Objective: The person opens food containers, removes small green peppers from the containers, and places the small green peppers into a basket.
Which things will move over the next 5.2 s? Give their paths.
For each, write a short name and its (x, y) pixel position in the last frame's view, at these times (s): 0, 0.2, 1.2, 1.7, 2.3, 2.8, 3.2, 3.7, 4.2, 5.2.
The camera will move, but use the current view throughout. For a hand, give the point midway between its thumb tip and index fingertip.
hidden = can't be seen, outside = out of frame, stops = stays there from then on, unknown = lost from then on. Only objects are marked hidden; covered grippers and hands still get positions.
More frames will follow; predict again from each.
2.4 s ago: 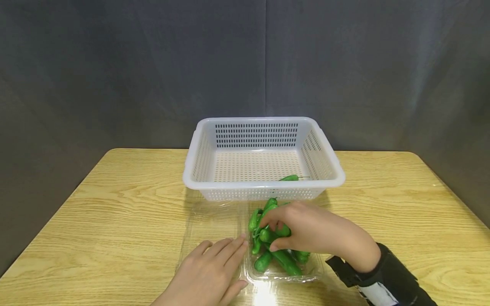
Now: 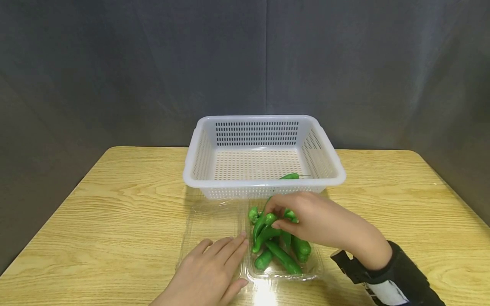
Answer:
bunch of small green peppers: (269, 220) (269, 219) (264, 233) (265, 230) (264, 222) (265, 218) (267, 213) (270, 204) (273, 191) (290, 172)
right hand: (270, 219) (269, 218) (258, 233) (260, 230) (258, 222) (256, 219) (257, 214) (261, 201) (267, 187) (285, 169)

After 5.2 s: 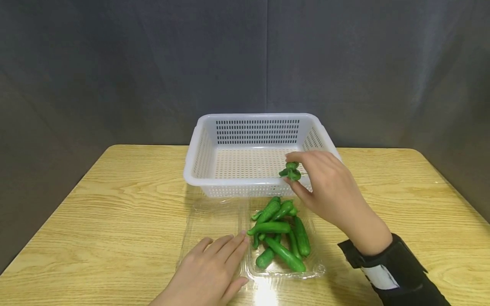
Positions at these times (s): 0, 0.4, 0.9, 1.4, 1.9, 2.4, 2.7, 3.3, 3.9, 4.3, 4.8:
right hand: (286, 168) (290, 167) (292, 167) (292, 168) (292, 167) (292, 165) (290, 166) (280, 179) (273, 200) (271, 215) (270, 223)

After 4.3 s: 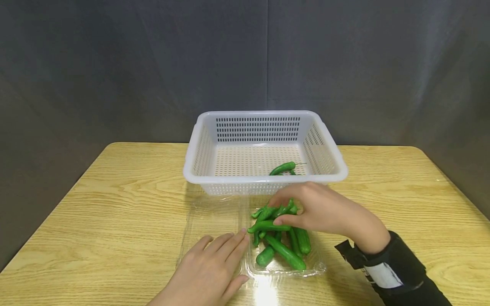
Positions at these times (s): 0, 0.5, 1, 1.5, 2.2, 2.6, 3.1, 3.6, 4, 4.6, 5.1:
curved green pepper: (271, 225) (270, 225) (270, 226) (270, 231) (270, 230) (270, 230) (270, 224) (269, 218) (269, 207) (268, 201) (270, 192)
right hand: (271, 213) (270, 221) (271, 224) (275, 228) (276, 226) (276, 225) (277, 221) (276, 217) (274, 208) (275, 200) (277, 190)

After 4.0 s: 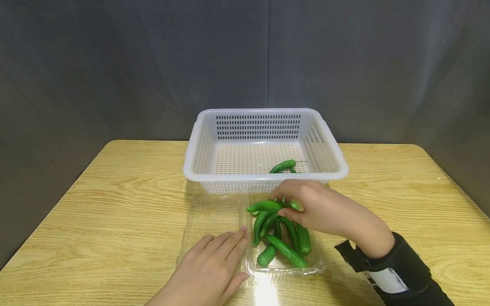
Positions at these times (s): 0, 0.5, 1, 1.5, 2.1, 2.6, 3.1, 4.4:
curved green pepper: (269, 206) (268, 199) (271, 190) (274, 177) (278, 172) (284, 167) (288, 164) (295, 164)
right hand: (275, 206) (275, 198) (277, 188) (281, 178) (286, 172) (291, 168) (296, 165) (303, 165)

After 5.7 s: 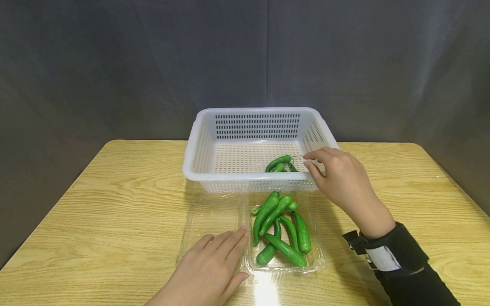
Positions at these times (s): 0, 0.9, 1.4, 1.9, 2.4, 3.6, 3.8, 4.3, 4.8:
right hand: (303, 161) (296, 163) (289, 168) (284, 184) (279, 198) (272, 224) (271, 226) (270, 233) (274, 240)

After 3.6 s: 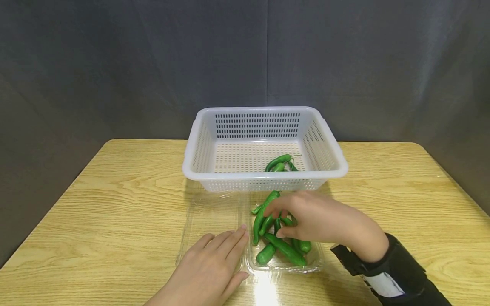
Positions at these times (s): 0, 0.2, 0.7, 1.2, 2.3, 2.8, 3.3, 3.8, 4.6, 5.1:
long dark green pepper: (287, 249) (287, 249) (287, 249) (287, 249) (287, 248) (286, 244) (285, 243) (285, 230) (280, 184) (282, 173)
right hand: (272, 223) (271, 226) (270, 232) (274, 239) (284, 243) (280, 238) (285, 238) (289, 227) (286, 183) (288, 171)

